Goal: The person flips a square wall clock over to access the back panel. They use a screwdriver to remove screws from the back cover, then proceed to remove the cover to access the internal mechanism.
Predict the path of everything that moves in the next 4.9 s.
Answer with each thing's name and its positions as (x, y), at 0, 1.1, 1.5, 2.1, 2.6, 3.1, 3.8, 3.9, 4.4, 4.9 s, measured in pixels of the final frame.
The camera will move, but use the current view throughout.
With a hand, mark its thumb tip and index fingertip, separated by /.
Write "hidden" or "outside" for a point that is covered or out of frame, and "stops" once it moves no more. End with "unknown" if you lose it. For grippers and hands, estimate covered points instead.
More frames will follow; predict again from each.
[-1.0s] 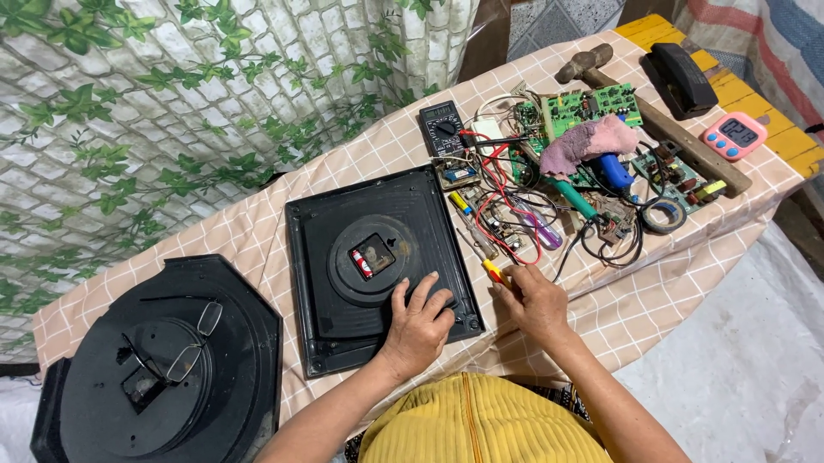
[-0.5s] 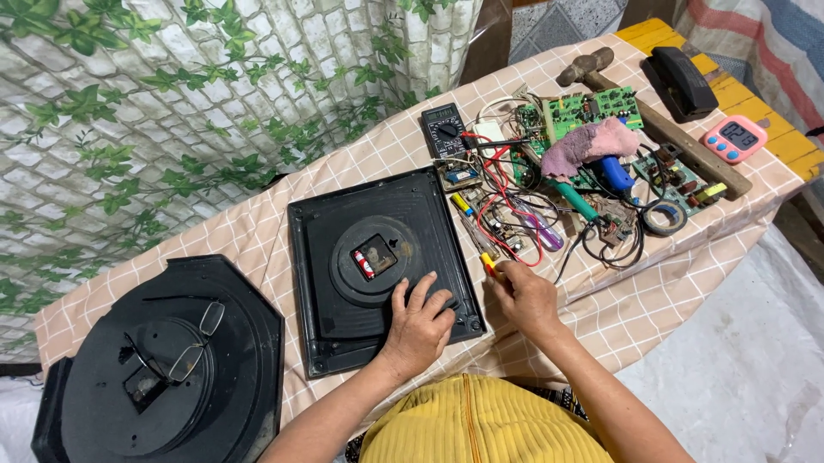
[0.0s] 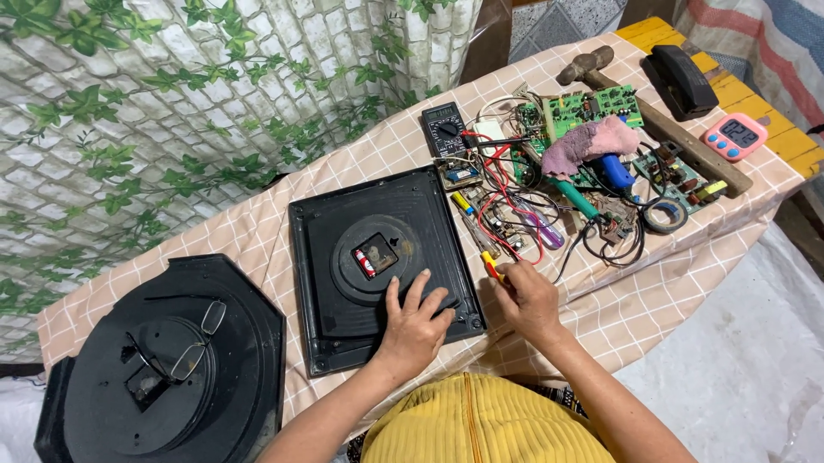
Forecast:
square black wall clock: (382, 266) (384, 266) (380, 263) (347, 254) (337, 256) (338, 258) stops
left hand: (444, 324)/(451, 313) (303, 273)/(283, 263) (305, 291)/(294, 261) (264, 307)/(247, 271) (256, 318)/(233, 277) (257, 319)/(237, 277) (257, 327)/(234, 282) (257, 325)/(233, 279) (256, 325)/(230, 276) (263, 326)/(237, 281)
right hand: (491, 281)/(498, 273) (467, 307)/(475, 279) (470, 304)/(475, 278) (460, 295)/(462, 248) (453, 294)/(459, 247) (451, 296)/(460, 249) (452, 295)/(457, 255) (452, 297)/(457, 255) (450, 298)/(457, 253) (455, 298)/(464, 251)

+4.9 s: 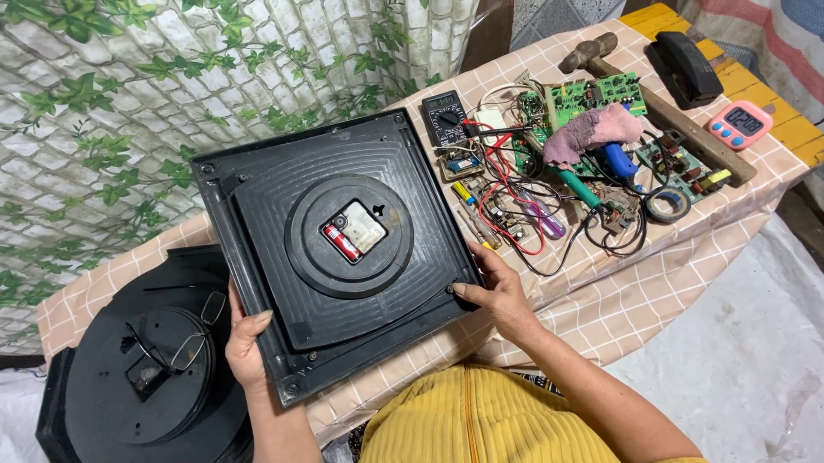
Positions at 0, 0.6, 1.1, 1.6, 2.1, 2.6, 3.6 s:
square black wall clock: (344, 246) (359, 243) (371, 239) (377, 236) (377, 232) (383, 216) (376, 217)
left hand: (263, 316)/(237, 272) (297, 313)/(268, 272) (312, 306)/(284, 270) (311, 299)/(290, 268) (310, 305)/(293, 269) (311, 283)/(288, 245) (302, 289)/(278, 249)
right hand: (456, 288)/(465, 241) (467, 283)/(480, 236) (468, 284)/(488, 232) (472, 278)/(491, 225) (481, 276)/(497, 225) (491, 258)/(504, 211) (486, 268)/(498, 213)

